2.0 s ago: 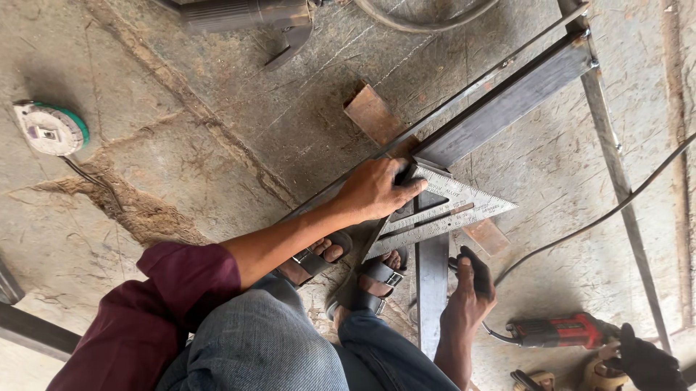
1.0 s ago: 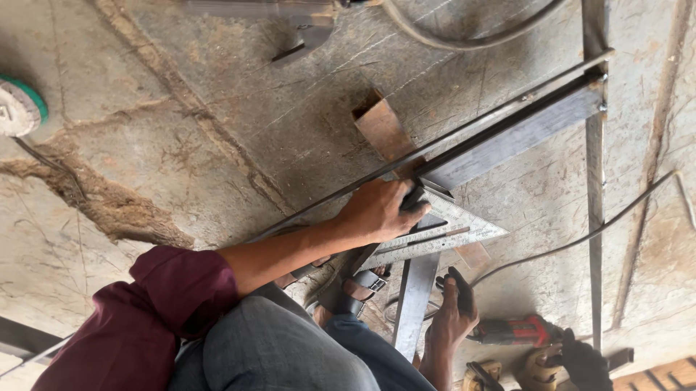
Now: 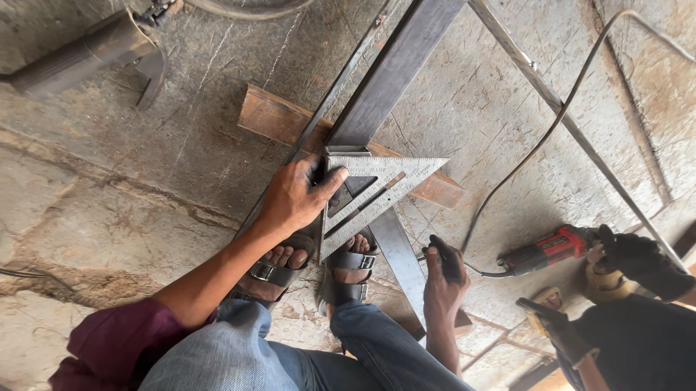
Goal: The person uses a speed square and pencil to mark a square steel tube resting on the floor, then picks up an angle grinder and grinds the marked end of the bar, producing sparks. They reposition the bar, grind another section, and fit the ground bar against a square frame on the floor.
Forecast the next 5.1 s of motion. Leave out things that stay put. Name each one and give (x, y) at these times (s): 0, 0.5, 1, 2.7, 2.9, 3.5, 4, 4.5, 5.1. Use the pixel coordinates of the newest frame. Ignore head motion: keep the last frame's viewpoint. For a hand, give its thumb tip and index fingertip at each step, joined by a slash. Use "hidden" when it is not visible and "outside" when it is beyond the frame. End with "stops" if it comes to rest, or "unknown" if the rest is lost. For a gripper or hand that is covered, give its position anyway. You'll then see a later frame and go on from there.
metal speed square: (365, 191) (367, 189) (107, 125) hidden (486, 341) (431, 330) (423, 312) (418, 318) (424, 324)
left hand: (346, 173)/(335, 168) (347, 172)/(333, 169) (8, 119)/(49, 119) unknown
right hand: (430, 248)/(434, 237) (438, 265)/(442, 253) (441, 269)/(443, 257) (486, 364)/(492, 359) outside (388, 351)/(378, 334) (380, 330)/(371, 314) (372, 336)/(360, 323) (380, 337)/(367, 324)

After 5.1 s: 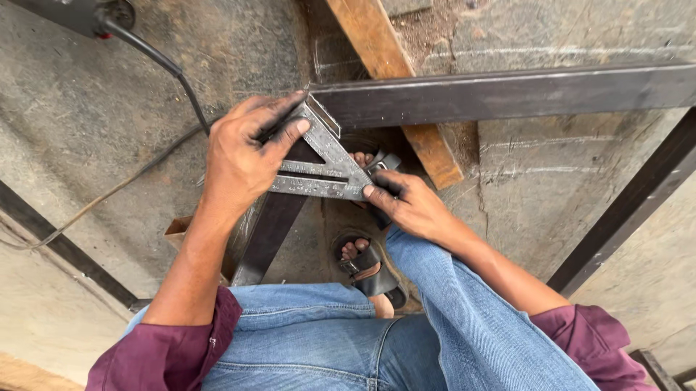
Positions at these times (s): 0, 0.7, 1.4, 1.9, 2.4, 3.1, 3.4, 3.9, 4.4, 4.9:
left hand: (307, 126)/(299, 93) (308, 126)/(300, 94) (313, 127)/(305, 97) (312, 126)/(305, 96) (310, 126)/(304, 96) (311, 128)/(304, 98) (313, 128)/(306, 98) (318, 124)/(311, 97) stops
right hand: (366, 190)/(368, 190) (369, 191)/(366, 189) (375, 190)/(376, 185) (374, 193)/(375, 189) (372, 194)/(374, 192) (371, 193)/(374, 194) (373, 192)/(376, 191) (376, 191)/(378, 189) (380, 190)/(381, 187) (382, 191)/(384, 188)

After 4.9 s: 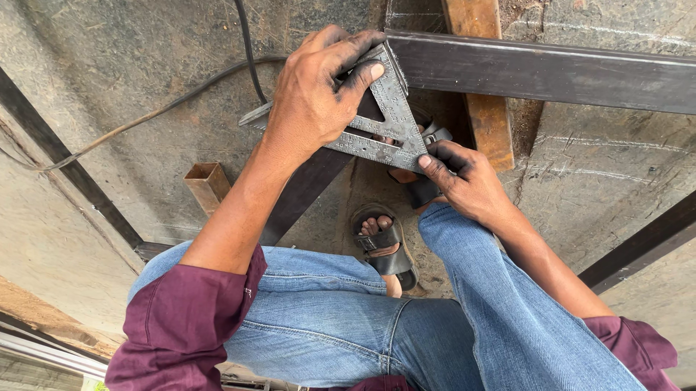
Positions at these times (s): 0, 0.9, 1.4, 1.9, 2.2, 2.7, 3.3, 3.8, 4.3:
white chalk pencil: hidden (446, 117) (474, 113) (469, 113) (448, 125) (439, 132) (446, 154) stops
right hand: (421, 162)/(421, 161) (455, 140)/(447, 121) (476, 128)/(472, 107) (471, 135)/(463, 120) (436, 158)/(442, 130) (431, 163)/(435, 136) (425, 160)/(427, 141) stops

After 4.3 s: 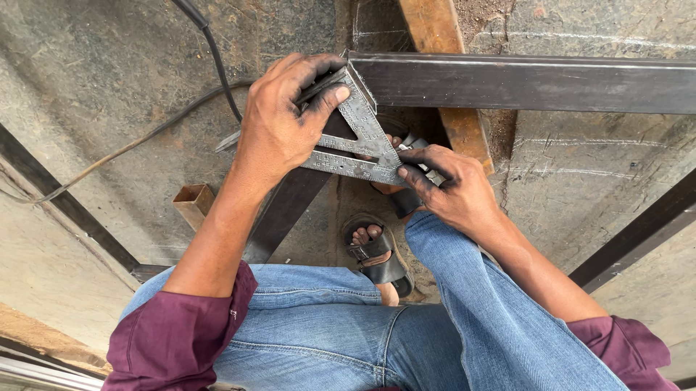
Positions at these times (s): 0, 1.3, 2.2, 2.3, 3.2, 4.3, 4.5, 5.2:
metal speed square: (337, 138) (364, 126) (363, 130) (362, 130) (357, 132) (379, 121) (387, 114) (387, 117)
white chalk pencil: (423, 168) hidden (427, 145) (426, 146) (421, 147) hidden hidden hidden
left hand: (345, 94)/(338, 64) (382, 78)/(363, 44) (377, 82)/(363, 49) stops
right hand: (402, 176)/(402, 154) (425, 166)/(427, 147) (422, 170)/(426, 152) (421, 171)/(426, 153) (417, 174)/(420, 157) (432, 165)/(438, 148) (435, 162)/(442, 143) (441, 160)/(447, 143)

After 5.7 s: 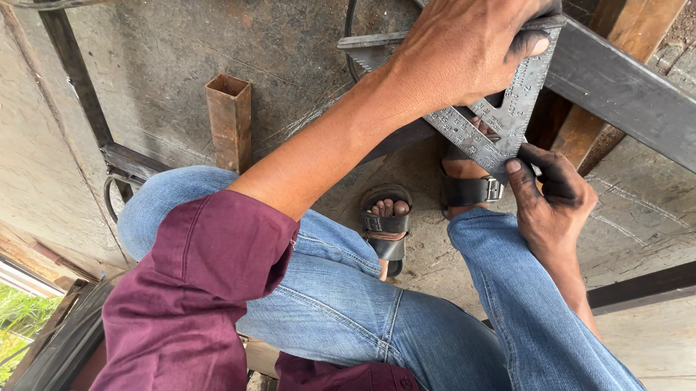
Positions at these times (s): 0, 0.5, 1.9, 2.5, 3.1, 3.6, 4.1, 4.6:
metal speed square: (482, 96) (477, 94) (450, 100) stops
white chalk pencil: hidden hidden (534, 131) (549, 53) (537, 48) (533, 120) (519, 102) (528, 66)
left hand: (539, 44)/(548, 11) (535, 48)/(542, 10) (499, 57)/(501, 15) (498, 56)/(501, 18) stops
right hand: (511, 164)/(522, 149) (508, 163)/(519, 147) (530, 138)/(544, 122) (541, 57)/(562, 37) (540, 62)/(551, 53) (527, 129)/(537, 116) (517, 119)/(533, 104) (524, 76)/(540, 66)

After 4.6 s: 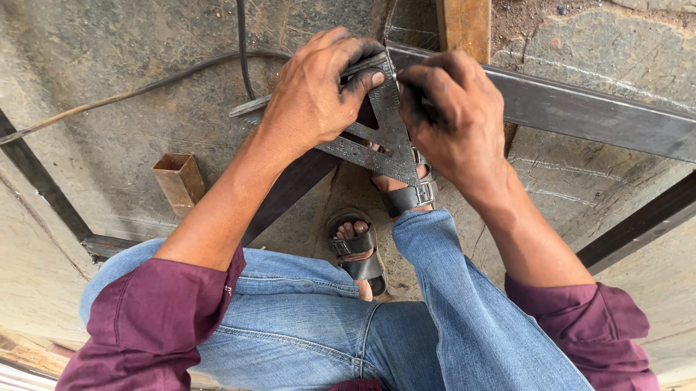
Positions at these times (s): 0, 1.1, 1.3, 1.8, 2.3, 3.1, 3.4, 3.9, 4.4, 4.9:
metal speed square: (358, 125) (352, 125) (351, 124) (351, 124) (356, 125) (316, 136) (255, 168) (208, 165) (208, 166) (179, 143)
white chalk pencil: (402, 80) (407, 120) (402, 114) (403, 116) (397, 89) (425, 116) (409, 109) (412, 108) (410, 108) (407, 103)
left hand: (380, 80)/(373, 50) (372, 80)/(366, 50) (372, 78)/(365, 50) (373, 78)/(365, 50) (378, 79)/(368, 48) (340, 92)/(331, 66) (275, 126)/(260, 98) (228, 122)/(209, 89) (230, 127)/(213, 91) (181, 94)/(162, 66)
right hand: (404, 89)/(409, 79) (411, 132)/(417, 117) (406, 133)/(409, 114) (407, 137)/(410, 118) (399, 107)/(403, 87) (419, 120)/(430, 114) (405, 114)/(416, 109) (400, 100)/(413, 102) stops

